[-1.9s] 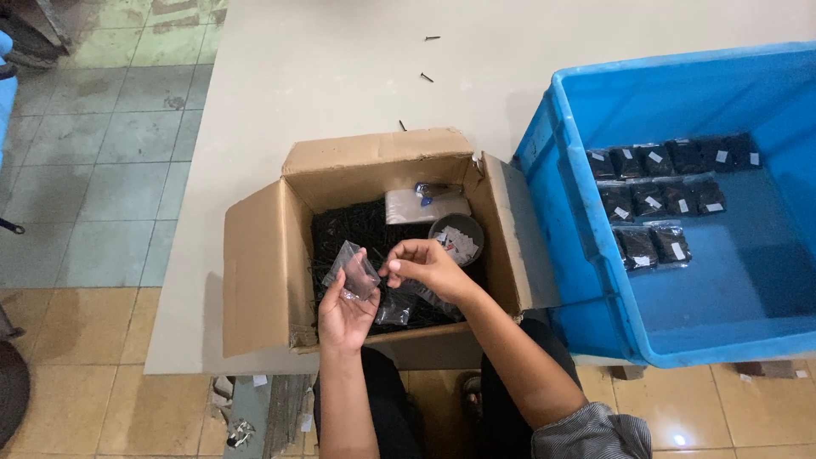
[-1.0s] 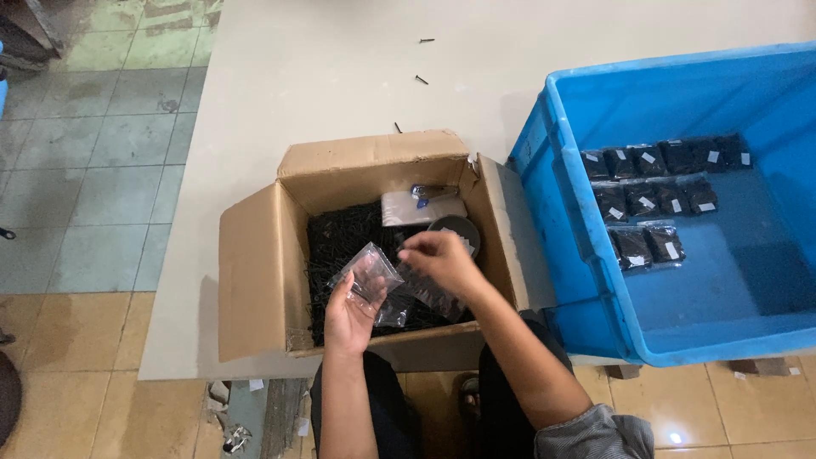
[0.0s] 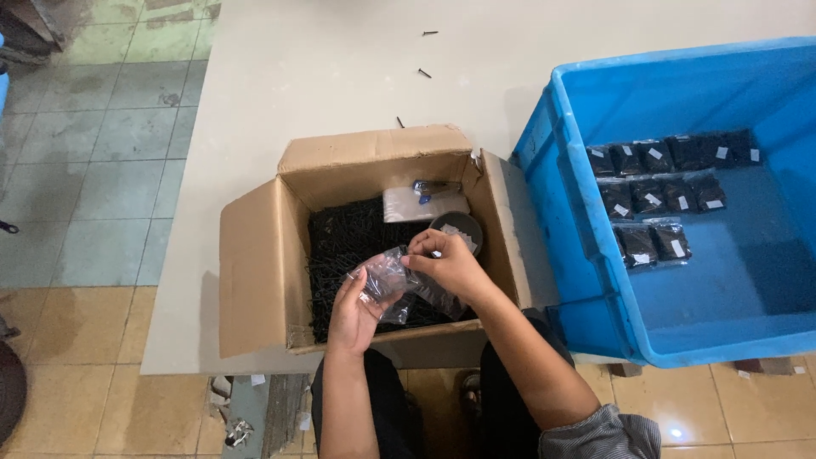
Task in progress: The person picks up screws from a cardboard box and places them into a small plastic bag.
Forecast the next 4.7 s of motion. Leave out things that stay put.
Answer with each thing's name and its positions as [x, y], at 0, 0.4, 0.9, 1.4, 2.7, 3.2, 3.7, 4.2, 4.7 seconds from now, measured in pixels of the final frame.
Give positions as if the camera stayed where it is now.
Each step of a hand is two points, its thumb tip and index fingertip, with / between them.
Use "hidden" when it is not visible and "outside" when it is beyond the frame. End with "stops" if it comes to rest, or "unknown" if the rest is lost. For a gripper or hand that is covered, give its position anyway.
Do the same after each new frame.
small clear plastic bag: [384, 277] [392, 279] [397, 286] [395, 285] [399, 276] [345, 264] [329, 256] [325, 260] [347, 259]
small bunch of black screws: hidden hidden hidden hidden hidden hidden hidden [380, 255] [395, 237]
left hand: [365, 268]/[381, 257] [372, 268]/[387, 259] [382, 273]/[395, 268] [383, 275]/[394, 268] [379, 271]/[393, 260] [342, 267]/[341, 255] [310, 268]/[315, 254] [308, 271]/[312, 258] [330, 265]/[340, 254]
right hand: [403, 261]/[409, 264] [399, 264]/[401, 278] [420, 274]/[405, 281] [426, 296]/[413, 294] [393, 287]/[390, 274] [406, 241]/[400, 240] [375, 262]/[381, 257] [378, 255]/[382, 254] [402, 239]/[406, 245]

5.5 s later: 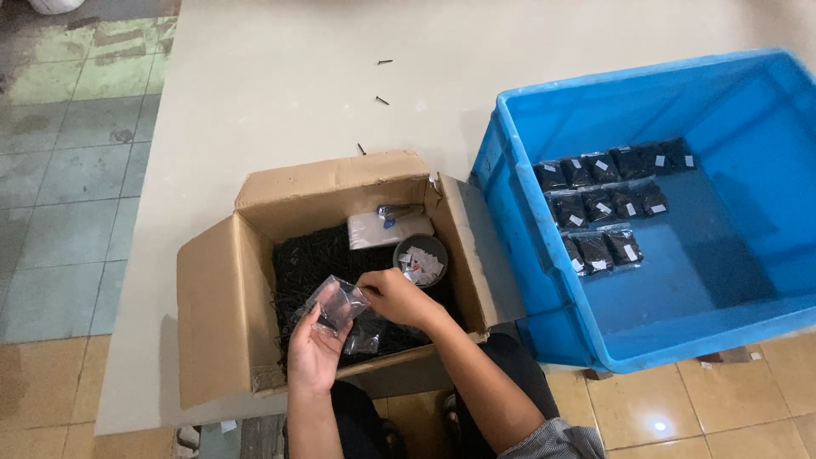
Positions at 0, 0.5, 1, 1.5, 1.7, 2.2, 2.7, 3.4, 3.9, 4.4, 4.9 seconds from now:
small clear plastic bag: [334, 303] [337, 308] [354, 312] [327, 312] [333, 315] [356, 318] [357, 311] [344, 292] [359, 294] [366, 304] [362, 304]
small bunch of black screws: [362, 291] [359, 286] [359, 285] [348, 293] [349, 292] [360, 288] [365, 285] [395, 259] [378, 266] [388, 282] [376, 285]
left hand: [319, 307]/[331, 286] [322, 308]/[336, 286] [335, 309]/[352, 291] [311, 308]/[331, 280] [315, 308]/[333, 281] [336, 308]/[349, 289] [337, 306]/[349, 283] [318, 297]/[341, 282] [326, 297]/[352, 285] [345, 301]/[366, 289] [352, 303]/[362, 288]
right hand: [363, 291]/[364, 302] [360, 285]/[358, 283] [356, 290]/[361, 285] [349, 300]/[353, 286] [355, 298]/[355, 284] [359, 295]/[356, 282] [369, 295]/[359, 282] [399, 267]/[395, 259] [379, 274]/[381, 270] [383, 295]/[384, 294] [369, 291]/[371, 294]

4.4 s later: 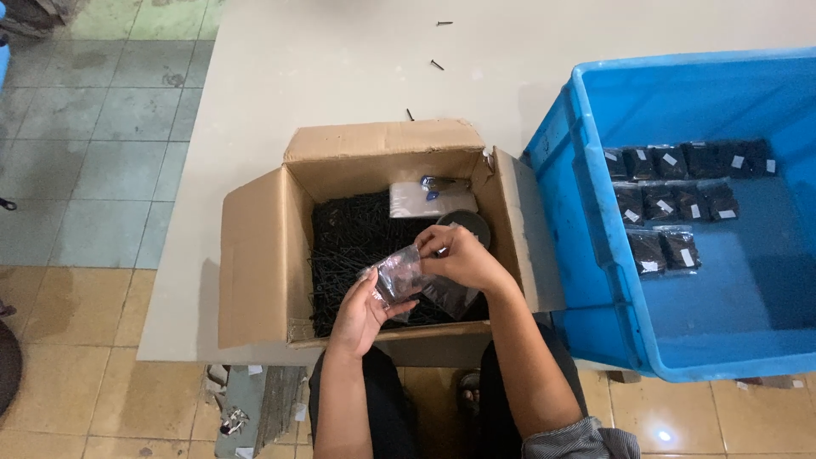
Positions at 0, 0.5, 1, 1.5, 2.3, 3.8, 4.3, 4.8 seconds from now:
small clear plastic bag: [396, 274] [393, 274] [394, 278] [395, 275] [340, 244] [386, 268] stops
left hand: [376, 269]/[397, 260] [382, 272]/[393, 258] [387, 271]/[398, 262] [373, 266]/[386, 254] [326, 250]/[330, 240] [362, 257]/[384, 249] stops
right hand: [416, 268]/[416, 267] [403, 262]/[404, 265] [395, 272]/[394, 267] [400, 254]/[385, 262] [381, 236]/[384, 235] [394, 269]/[393, 269] [388, 274]/[389, 272] [393, 268]/[396, 276]

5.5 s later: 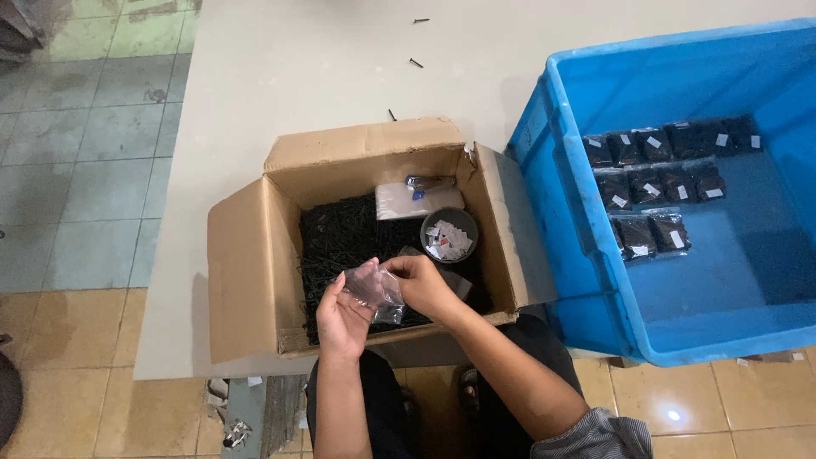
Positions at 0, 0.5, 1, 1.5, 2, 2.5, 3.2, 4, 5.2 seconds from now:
small clear plastic bag: [372, 286] [380, 286] [384, 282] [366, 268] [382, 277] [391, 283] [341, 259] [339, 258] [332, 261]
small bunch of black screws: [385, 269] [393, 263] [402, 251] [413, 238] [411, 260] [398, 271] hidden hidden hidden
left hand: [342, 274]/[369, 265] [353, 271]/[379, 262] [353, 272]/[377, 264] [341, 271]/[356, 262] [363, 271]/[379, 265] [380, 275]/[392, 271] [332, 261]/[332, 253] [328, 263]/[329, 253] [321, 265]/[324, 256]
right hand: [375, 279]/[374, 281] [389, 269]/[386, 277] [400, 290]/[404, 293] [409, 247]/[411, 239] [406, 272]/[409, 275] [403, 269]/[404, 273] [376, 245]/[378, 248] [375, 260]/[382, 262] [370, 265]/[376, 263]

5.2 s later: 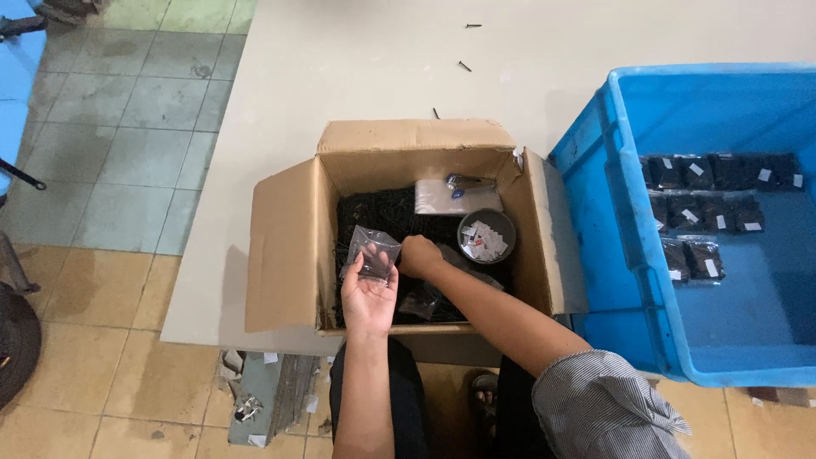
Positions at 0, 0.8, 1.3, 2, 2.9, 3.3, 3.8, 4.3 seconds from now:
small clear plastic bag: [372, 254] [375, 255] [378, 256] [426, 268] [414, 260] [423, 268] stops
small bunch of black screws: hidden hidden [406, 222] [453, 229] [467, 224] [457, 252] stops
left hand: [361, 256]/[364, 248] [363, 258]/[367, 248] [369, 258]/[374, 249] [405, 266]/[423, 260] [391, 263]/[411, 249] [405, 267]/[417, 256] stops
right hand: [402, 263]/[407, 261] [397, 268]/[402, 271] [407, 226]/[409, 225] [448, 237]/[450, 235] [461, 232]/[463, 228] [452, 263]/[458, 263] [453, 262]/[455, 270] [446, 260]/[444, 255]

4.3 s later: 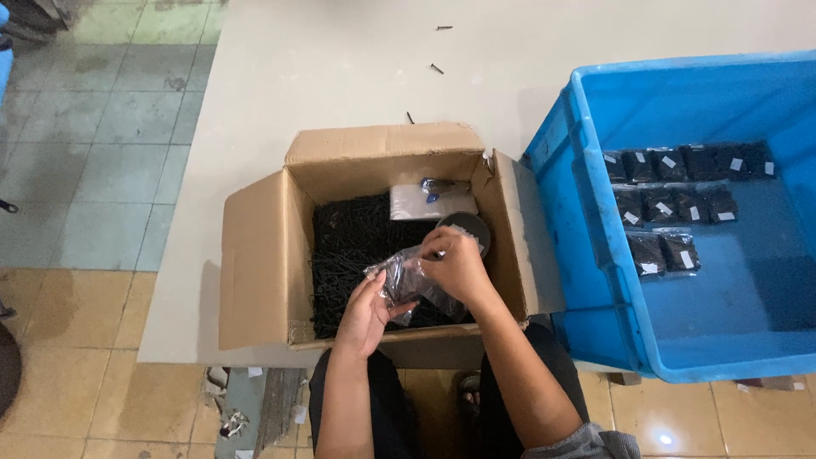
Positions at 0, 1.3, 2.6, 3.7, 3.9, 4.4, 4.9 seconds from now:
small clear plastic bag: [402, 277] [353, 258] [398, 269] stops
left hand: [384, 271]/[397, 262] [335, 259]/[341, 254] [368, 265]/[388, 257] [364, 265]/[395, 256] stops
right hand: [417, 264]/[415, 259] [397, 257]/[403, 258] [410, 245]/[412, 237] [414, 247]/[414, 245] [413, 246]/[410, 240] [411, 239]/[407, 232] [410, 252]/[413, 235]

